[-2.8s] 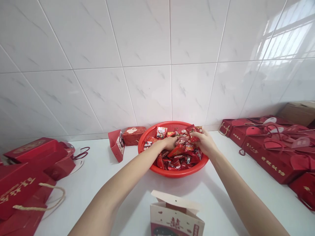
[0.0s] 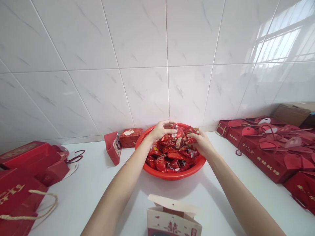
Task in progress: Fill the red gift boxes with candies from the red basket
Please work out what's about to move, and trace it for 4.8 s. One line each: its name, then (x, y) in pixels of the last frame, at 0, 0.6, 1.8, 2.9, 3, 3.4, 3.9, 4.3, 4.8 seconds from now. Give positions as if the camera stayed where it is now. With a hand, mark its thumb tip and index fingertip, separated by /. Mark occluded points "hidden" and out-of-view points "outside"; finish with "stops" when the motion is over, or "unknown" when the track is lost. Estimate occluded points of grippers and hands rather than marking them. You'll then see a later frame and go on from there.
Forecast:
handful of red-wrapped candies: (192, 134) (191, 134) (189, 133) (188, 136) (187, 136) (186, 135) (187, 134) (188, 133) (184, 152)
left hand: (178, 133)/(176, 125) (180, 132)/(178, 126) (180, 129)/(178, 129) (182, 138)/(184, 133) (183, 137)/(184, 133) (183, 129)/(181, 134) (182, 129)/(179, 133) (174, 119)/(179, 130) (167, 121)/(184, 140)
right hand: (187, 135)/(189, 133) (184, 138)/(186, 135) (182, 138)/(184, 135) (178, 141)/(181, 134) (178, 142)/(180, 134) (182, 140)/(180, 133) (183, 140)/(181, 132) (185, 134)/(185, 132) (176, 166)/(170, 153)

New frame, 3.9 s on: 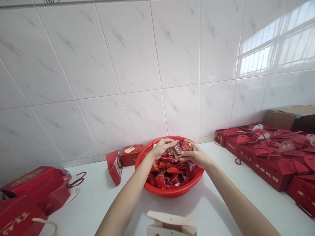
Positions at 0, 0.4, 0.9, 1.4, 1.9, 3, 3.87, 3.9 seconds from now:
cream and red gift box with cartoon couple: (172, 228) (172, 228) (172, 228) (172, 228) outside outside stops
handful of red-wrapped candies: (183, 147) (184, 146) (175, 165) (185, 181) (181, 197) (169, 201) hidden hidden
left hand: (179, 143)/(176, 147) (171, 134)/(176, 144) (163, 137)/(179, 154) (151, 203)/(155, 213) (167, 225)/(169, 209) outside/(172, 206) outside/(173, 207) outside/(172, 208)
right hand: (180, 153)/(179, 146) (181, 148)/(181, 146) (168, 178)/(165, 167) (180, 203)/(172, 186) (175, 226)/(171, 205) (161, 220)/(186, 209) (159, 217)/(162, 209) (160, 214)/(164, 207)

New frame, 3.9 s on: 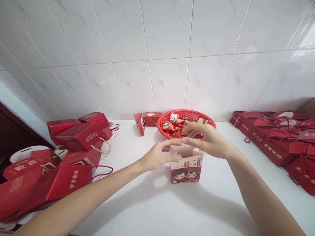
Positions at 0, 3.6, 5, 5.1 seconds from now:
red gift box with tan rope handles: (80, 137) (138, 171) (170, 167) (170, 165)
left hand: (183, 156)/(185, 145) (123, 156)/(133, 161) (170, 151)/(176, 144) (169, 148)/(174, 145)
right hand: (181, 138)/(182, 139) (188, 175)/(188, 156) (174, 168)/(173, 168) (174, 164)/(173, 164)

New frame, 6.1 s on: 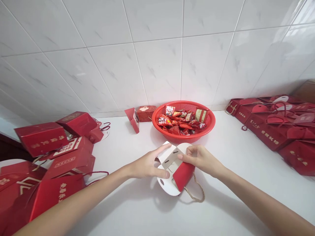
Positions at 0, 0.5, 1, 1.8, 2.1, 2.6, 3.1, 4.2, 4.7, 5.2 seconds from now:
red gift box with tan rope handles: (176, 170) (182, 171) (182, 160) (179, 161) stops
handful of red and gold wrapped candies: hidden hidden hidden hidden hidden (179, 108) (185, 110) (190, 107) (198, 107) (202, 107)
left hand: (171, 177)/(174, 147) (175, 177)/(179, 149) (175, 160)/(175, 139) (175, 119)/(177, 112) (177, 117)/(180, 113) (179, 103)/(179, 102) (184, 108)/(183, 106) (185, 109)/(184, 106) (178, 104)/(176, 106) (182, 113)/(182, 108)
right hand: (176, 157)/(193, 161) (200, 179)/(188, 150) (204, 157)/(196, 144) (189, 112)/(188, 116) (188, 114)/(187, 116) (188, 109)/(189, 109) (187, 114)/(192, 113) (192, 105)/(194, 100) (200, 100)/(200, 103) (201, 100)/(202, 101)

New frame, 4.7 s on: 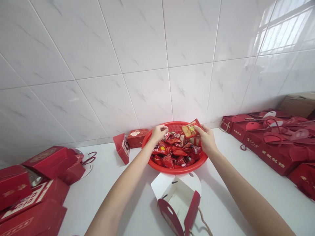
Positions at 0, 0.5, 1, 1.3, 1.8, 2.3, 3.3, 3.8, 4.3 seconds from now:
handful of red and gold wrapped candies: (192, 130) (196, 131) (194, 134) (194, 134) (194, 134) (190, 134) (187, 169) (175, 181) (182, 210)
left hand: (171, 128)/(169, 129) (176, 135)/(176, 130) (175, 135)/(176, 132) (175, 132)/(177, 129) (176, 133)/(177, 123) (183, 128)/(181, 121) (172, 202)/(173, 175) outside/(177, 197) outside/(172, 185)
right hand: (192, 125)/(194, 126) (194, 124)/(195, 125) (193, 125)/(194, 126) (195, 127)/(197, 128) (192, 130)/(196, 129) (188, 129)/(189, 127) (186, 179)/(183, 176) (172, 186)/(168, 184) (187, 189)/(186, 187)

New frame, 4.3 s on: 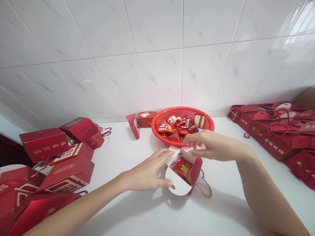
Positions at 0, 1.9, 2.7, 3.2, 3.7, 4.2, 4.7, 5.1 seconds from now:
red gift box with tan rope handles: (184, 173) (180, 179) (172, 174) (170, 176) (168, 183) (209, 174) (295, 170) outside
left hand: (174, 186)/(177, 154) (172, 182)/(181, 167) (167, 173)/(171, 164) (163, 173)/(169, 157) (164, 190)/(171, 158) (164, 184)/(173, 171) (165, 184)/(174, 175) (164, 181)/(172, 178)
right hand: (189, 153)/(188, 153) (194, 170)/(191, 173) (187, 164)/(185, 162) (175, 160)/(169, 148) (167, 166)/(154, 155) (218, 146)/(211, 142) outside outside

